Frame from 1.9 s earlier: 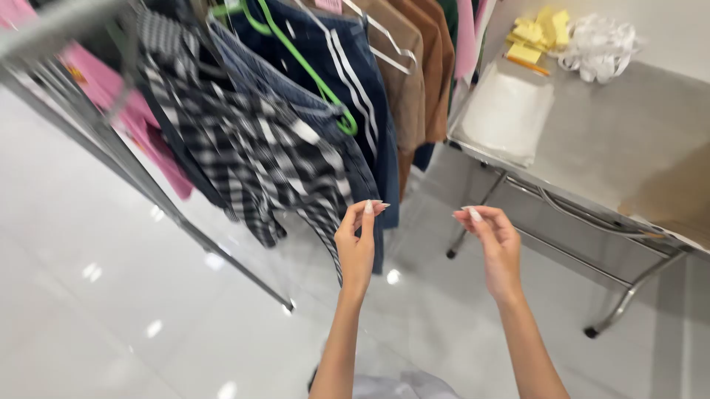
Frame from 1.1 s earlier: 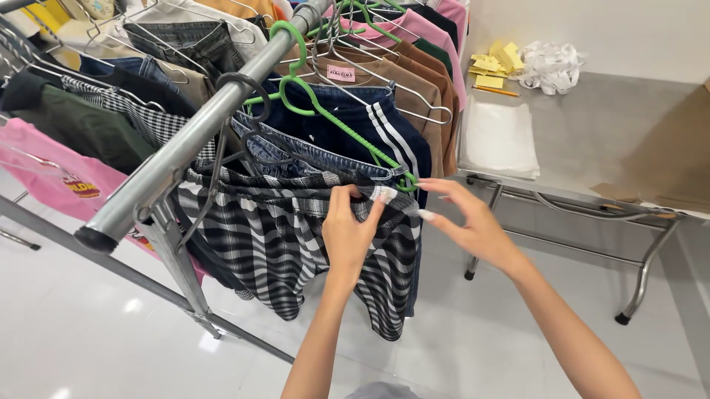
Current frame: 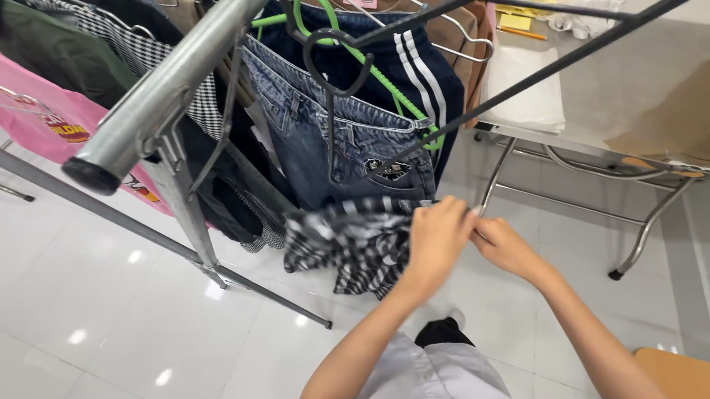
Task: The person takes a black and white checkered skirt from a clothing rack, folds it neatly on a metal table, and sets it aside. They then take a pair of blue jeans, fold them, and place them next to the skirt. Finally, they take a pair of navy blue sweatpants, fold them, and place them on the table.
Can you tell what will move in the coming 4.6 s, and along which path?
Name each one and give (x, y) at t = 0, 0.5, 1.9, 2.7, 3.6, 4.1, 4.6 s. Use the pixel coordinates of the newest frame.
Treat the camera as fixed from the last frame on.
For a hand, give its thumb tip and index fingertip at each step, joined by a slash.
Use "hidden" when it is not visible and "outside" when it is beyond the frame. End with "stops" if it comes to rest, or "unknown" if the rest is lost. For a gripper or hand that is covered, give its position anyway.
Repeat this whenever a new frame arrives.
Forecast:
black and white checkered garment: (357, 246) (493, 269) outside outside (670, 323) (669, 225) (705, 163)
left hand: (472, 213)/(463, 220) (518, 219)/(503, 223) (705, 282)/(690, 296) outside/(696, 289) (666, 307)/(670, 287) (660, 193)/(665, 189) (681, 146)/(691, 141)
right hand: (473, 236)/(467, 239) (505, 232)/(506, 218) outside outside outside outside outside

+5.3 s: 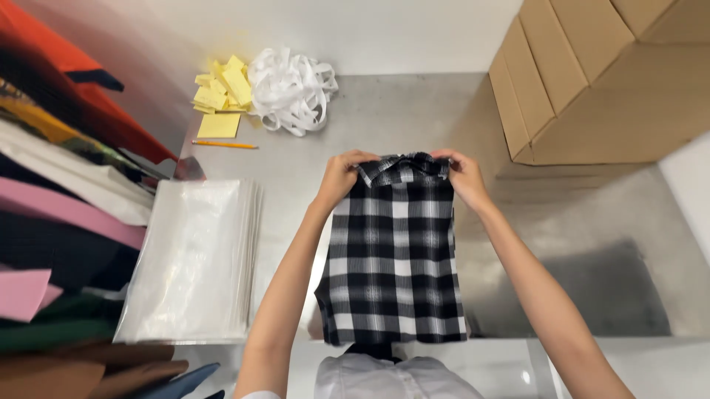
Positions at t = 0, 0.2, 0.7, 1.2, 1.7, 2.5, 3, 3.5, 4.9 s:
black and white checkered garment: (394, 253) (387, 244) (387, 243) (388, 252) (386, 260) (381, 273) (382, 277) (383, 284) (384, 263)
left hand: (357, 170)/(381, 160) (351, 162)/(376, 149) (360, 161)/(368, 169) (366, 184)/(358, 159) (363, 194)/(368, 187) (354, 224)/(355, 193) (342, 238)/(356, 226) (355, 248)/(349, 215) (363, 219)/(360, 194)
right hand: (445, 170)/(430, 154) (435, 161)/(418, 145) (419, 176)/(406, 167) (405, 177)/(407, 163) (406, 203)/(408, 189) (404, 216)/(397, 198) (409, 238)/(401, 230) (405, 243)/(400, 226) (396, 216)/(395, 192)

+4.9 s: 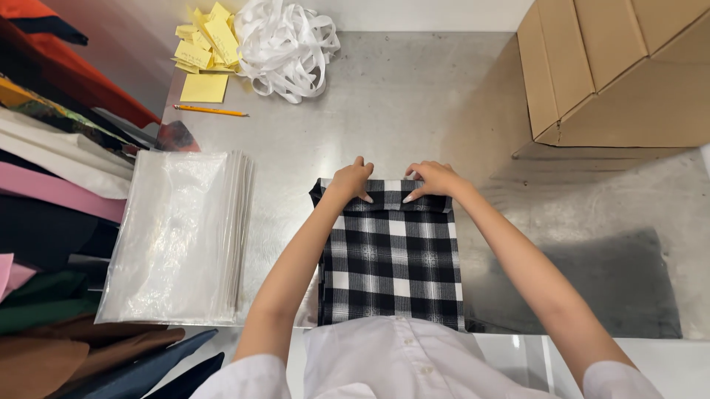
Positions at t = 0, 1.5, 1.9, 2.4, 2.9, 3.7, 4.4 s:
left hand: (369, 204)/(367, 176) (358, 188)/(362, 176) (369, 193)/(364, 189) (371, 193)/(376, 171) (369, 230)/(369, 223) (369, 191)/(376, 179) (359, 201)/(371, 184)
right hand: (406, 202)/(406, 175) (425, 200)/(426, 182) (429, 202)/(429, 190) (422, 205)/(420, 181) (425, 231)/(422, 226) (423, 207)/(420, 189) (414, 222)/(414, 195)

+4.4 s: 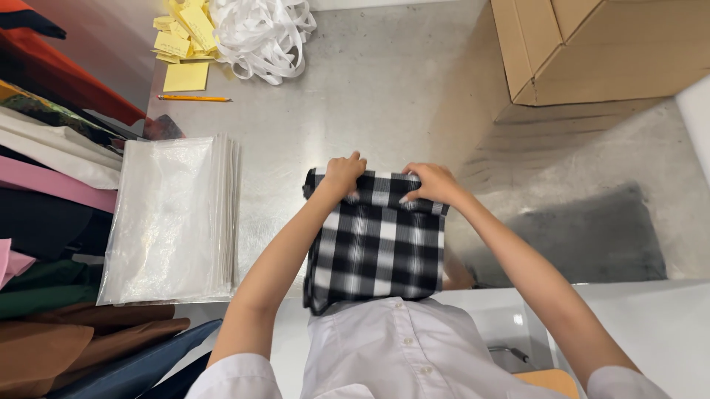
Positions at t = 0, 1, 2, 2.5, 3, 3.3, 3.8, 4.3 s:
black and white checkered garment: (377, 233) (379, 196) (375, 209) (371, 212) (381, 202) (394, 162) (463, 74) (483, 24)
left hand: (349, 185)/(360, 168) (358, 180)/(370, 158) (373, 221)/(368, 202) (361, 230)/(353, 223) (376, 194)/(371, 199) (398, 161)/(381, 166) (396, 112)/(393, 107) (415, 91)/(403, 77)
right hand: (405, 201)/(402, 174) (407, 186)/(402, 161) (397, 204)/(396, 176) (391, 212)/(383, 205) (401, 225)/(393, 202) (414, 213)/(403, 191) (456, 126)/(453, 103) (467, 70)/(470, 54)

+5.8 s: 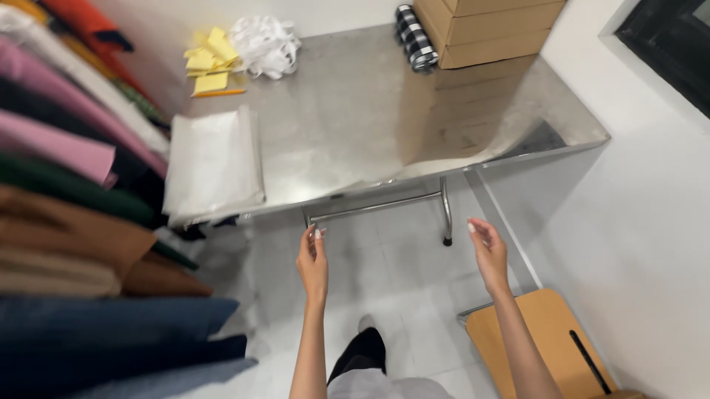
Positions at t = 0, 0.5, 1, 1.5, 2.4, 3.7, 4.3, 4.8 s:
left hand: (319, 235)/(314, 227) (191, 393)/(200, 371) outside outside outside outside outside outside
right hand: (471, 228)/(472, 219) (421, 305)/(421, 293) outside outside outside outside outside outside

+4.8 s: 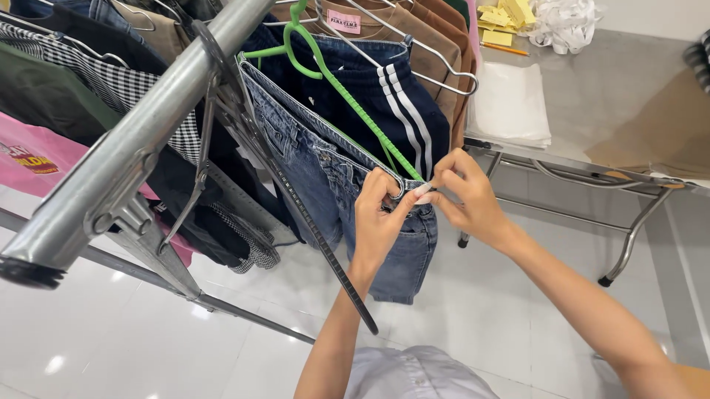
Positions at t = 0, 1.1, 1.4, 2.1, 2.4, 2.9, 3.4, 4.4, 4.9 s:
blue jeans: (355, 205) (439, 277) (508, 297) (633, 298) (636, 274) (631, 217) (639, 160) (615, 154) (610, 168)
left hand: (420, 190)/(393, 204) (483, 242)/(458, 202) (465, 251)/(467, 223) outside outside (700, 164)/(674, 161) outside/(685, 95) (663, 71)/(640, 68) (640, 105)/(630, 98)
right hand: (418, 193)/(436, 191) (479, 237)/(481, 230) (639, 268)/(641, 266) outside outside outside outside (683, 90)/(683, 79) (678, 105)/(675, 96)

